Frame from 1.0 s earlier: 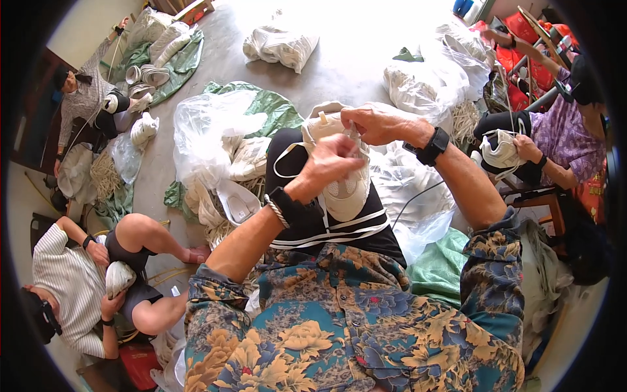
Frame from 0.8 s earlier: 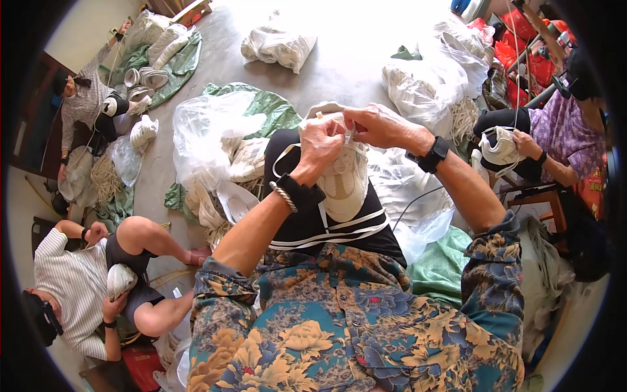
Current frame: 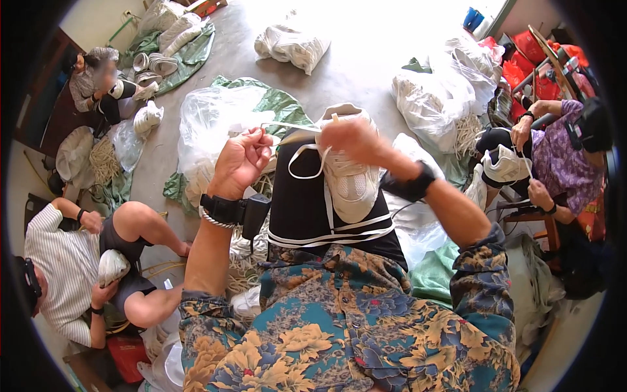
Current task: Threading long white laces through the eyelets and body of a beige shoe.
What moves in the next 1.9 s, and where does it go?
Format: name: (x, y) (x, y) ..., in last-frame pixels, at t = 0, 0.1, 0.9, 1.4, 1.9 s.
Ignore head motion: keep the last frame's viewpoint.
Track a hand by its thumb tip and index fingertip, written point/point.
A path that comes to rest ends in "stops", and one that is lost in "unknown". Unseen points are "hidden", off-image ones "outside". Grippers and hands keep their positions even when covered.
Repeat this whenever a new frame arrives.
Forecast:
long white shoelace: (302, 129) (336, 129) (327, 145) (345, 135) (371, 126)
left hand: (256, 131)/(258, 130) (256, 129)/(260, 128) (293, 162)/(290, 150) (315, 148)/(317, 144) (292, 126)/(293, 124)
right hand: (340, 132)/(335, 132) (409, 66)/(398, 68) (356, 137)/(359, 134) (373, 120)/(382, 119) (491, 89)/(488, 94)

